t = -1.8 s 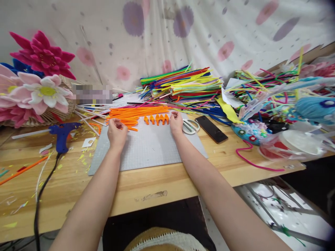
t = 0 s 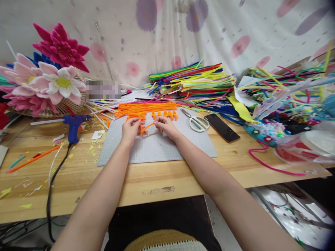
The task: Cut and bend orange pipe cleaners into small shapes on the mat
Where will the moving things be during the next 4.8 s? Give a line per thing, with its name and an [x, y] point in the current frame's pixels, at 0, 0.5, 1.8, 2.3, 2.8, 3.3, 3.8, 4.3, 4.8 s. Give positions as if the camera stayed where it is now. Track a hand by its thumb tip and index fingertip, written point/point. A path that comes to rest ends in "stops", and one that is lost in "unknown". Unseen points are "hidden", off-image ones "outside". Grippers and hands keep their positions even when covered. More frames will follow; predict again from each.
pair of short orange pipe cleaners: [147, 128] [148, 131] [150, 125] [149, 123] [148, 125] [139, 124] [142, 122] [142, 122] [138, 122]
left hand: [142, 121]/[142, 120] [134, 123]/[134, 121] [147, 125]/[144, 124] [150, 125]/[149, 121] [147, 122]/[146, 122] [125, 113]/[125, 117] [140, 115]/[141, 118] [143, 116]/[143, 119] [136, 115]/[135, 118]
right hand: [154, 123]/[155, 123] [155, 123]/[157, 123] [157, 117]/[159, 115] [152, 120]/[156, 120] [150, 123]/[153, 122] [145, 125]/[146, 126] [146, 126]/[147, 131] [146, 127]/[148, 131] [142, 127]/[144, 134]

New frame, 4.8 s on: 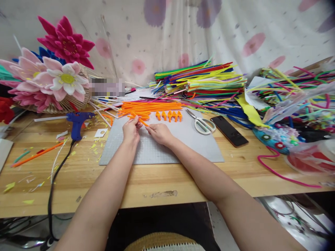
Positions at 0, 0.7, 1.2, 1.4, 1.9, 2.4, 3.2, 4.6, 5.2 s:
pair of short orange pipe cleaners: [142, 122] [138, 120] [131, 124] [131, 125] [123, 123] [118, 113] [119, 135] [125, 134] [125, 134]
orange pipe cleaner: hidden hidden hidden hidden hidden [152, 99] [152, 103] [161, 130] [162, 130]
left hand: [140, 115]/[139, 118] [135, 113]/[136, 116] [133, 117]/[133, 119] [133, 117]/[133, 120] [122, 114]/[125, 117] [123, 115]/[126, 118] [138, 115]/[140, 117] [166, 137]/[165, 135] [166, 138]/[165, 134]
right hand: [146, 127]/[148, 134] [147, 129]/[149, 136] [154, 118]/[154, 120] [152, 110]/[150, 110] [150, 106]/[148, 106] [153, 96]/[150, 98] [156, 106]/[155, 107] [160, 107]/[161, 107] [163, 106]/[163, 109]

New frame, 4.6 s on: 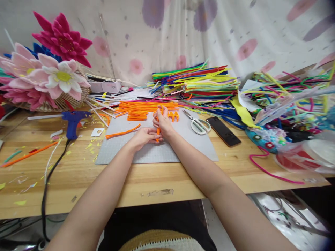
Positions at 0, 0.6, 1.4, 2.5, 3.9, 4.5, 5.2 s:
white-handled scissors: [197, 123] [197, 123] [197, 123] [197, 123] [195, 122] [186, 123] [165, 127]
orange pipe cleaner: [158, 130] [159, 130] [159, 122] [159, 128] [151, 128] [143, 119] [143, 118]
left hand: [163, 136]/[162, 135] [163, 138]/[162, 134] [158, 136]/[157, 131] [159, 145]/[161, 139] [152, 130]/[150, 129] [143, 121]/[143, 123] [144, 122]/[142, 122]
right hand: [157, 107]/[158, 107] [160, 106]/[160, 109] [169, 103]/[158, 106] [162, 107]/[163, 113] [196, 124]/[200, 118] unknown

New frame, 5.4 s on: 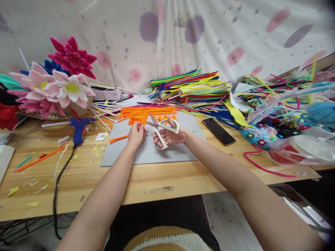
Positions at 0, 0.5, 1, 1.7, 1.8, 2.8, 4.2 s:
white-handled scissors: [162, 129] [159, 128] [159, 120] [158, 121] [162, 119] [188, 118] [191, 119]
orange pipe cleaner: [143, 122] [143, 124] [151, 122] [149, 122] [141, 121] [127, 121] [153, 122]
left hand: [144, 125]/[143, 125] [144, 125]/[145, 126] [148, 126]/[151, 128] [146, 125]/[149, 127] [140, 122]/[143, 123] [126, 118]/[126, 116] [153, 129]/[155, 125]
right hand: [164, 118]/[155, 136] [162, 117]/[152, 134] [167, 110]/[154, 124] [157, 116]/[156, 124] [163, 113]/[160, 124] [190, 119]/[192, 118] [154, 128]/[159, 129]

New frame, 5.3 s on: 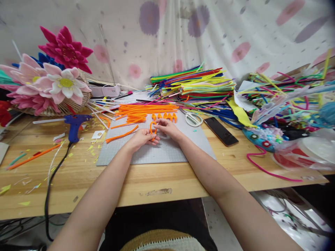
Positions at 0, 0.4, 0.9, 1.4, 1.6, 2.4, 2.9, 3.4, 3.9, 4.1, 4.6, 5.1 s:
pair of short orange pipe cleaners: [123, 135] [123, 135] [123, 135] [123, 135] [123, 135] [123, 135] [123, 135] [123, 135] [123, 135] [133, 130] [150, 131] [154, 136]
orange pipe cleaner: [152, 126] [156, 126] [156, 126] [157, 128] [158, 127] [159, 127] [161, 125] [158, 124] [158, 131] [157, 131] [162, 134] [154, 128]
left hand: [159, 135]/[158, 136] [158, 134]/[158, 135] [158, 135]/[157, 137] [159, 136]/[158, 137] [160, 136]/[159, 137] [161, 133]/[161, 133] [164, 131]/[163, 130] [163, 130]/[161, 132] [139, 128]/[134, 126] [134, 130]/[130, 130] [147, 122]/[144, 122] [152, 125]/[147, 125]
right hand: [153, 126]/[155, 126] [156, 120]/[158, 122] [156, 119]/[153, 125] [157, 119]/[155, 122] [158, 118]/[156, 121] [159, 117]/[160, 120] [161, 116]/[163, 118] [160, 116]/[159, 117] [155, 125]/[156, 120] [155, 126]/[156, 120] [158, 126]/[154, 123] [156, 120]/[157, 117]

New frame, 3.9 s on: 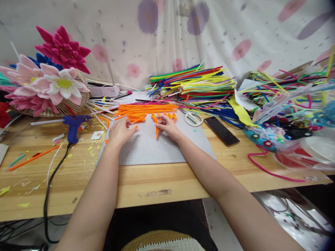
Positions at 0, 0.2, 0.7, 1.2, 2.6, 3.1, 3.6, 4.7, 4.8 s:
pair of short orange pipe cleaners: [131, 132] [131, 131] [149, 132] [153, 136] [154, 137] [155, 137] [156, 137] [154, 140] [155, 140]
orange pipe cleaner: [157, 131] [157, 131] [162, 134] [154, 128] [152, 130] [150, 132] [151, 130] [148, 134] [149, 134]
left hand: [139, 128]/[133, 126] [134, 131]/[129, 130] [146, 122]/[144, 122] [152, 125]/[147, 125] [153, 127]/[150, 127] [152, 126]/[146, 127] [154, 126]/[152, 127] [150, 123]/[147, 125] [150, 122]/[147, 125]
right hand: [155, 125]/[156, 120] [155, 126]/[155, 120] [157, 126]/[153, 123] [155, 120]/[156, 117] [153, 123]/[155, 119] [151, 125]/[154, 119] [155, 120]/[157, 116] [148, 133]/[145, 129] [149, 133]/[145, 129]

